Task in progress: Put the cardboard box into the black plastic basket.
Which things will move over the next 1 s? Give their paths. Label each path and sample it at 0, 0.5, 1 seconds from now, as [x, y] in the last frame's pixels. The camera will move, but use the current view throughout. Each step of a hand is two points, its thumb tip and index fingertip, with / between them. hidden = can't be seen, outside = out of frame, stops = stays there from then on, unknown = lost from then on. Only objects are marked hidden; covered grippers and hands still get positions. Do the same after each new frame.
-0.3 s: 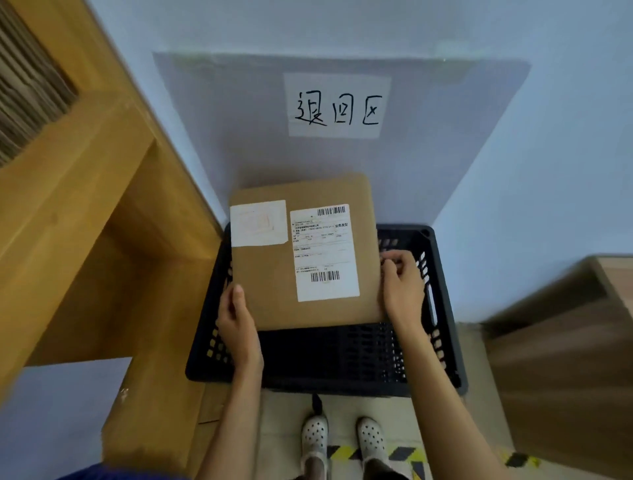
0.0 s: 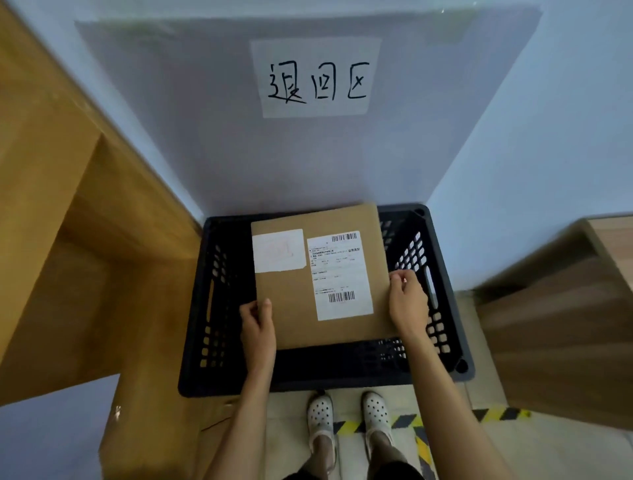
brown cardboard box with white labels: [321, 277] [334, 296] [336, 304]
left hand: [264, 301]/[262, 303] [295, 305]/[284, 315] [302, 322]/[288, 320]
right hand: [399, 276]/[390, 277] [385, 285]/[390, 297] [376, 313]/[386, 307]

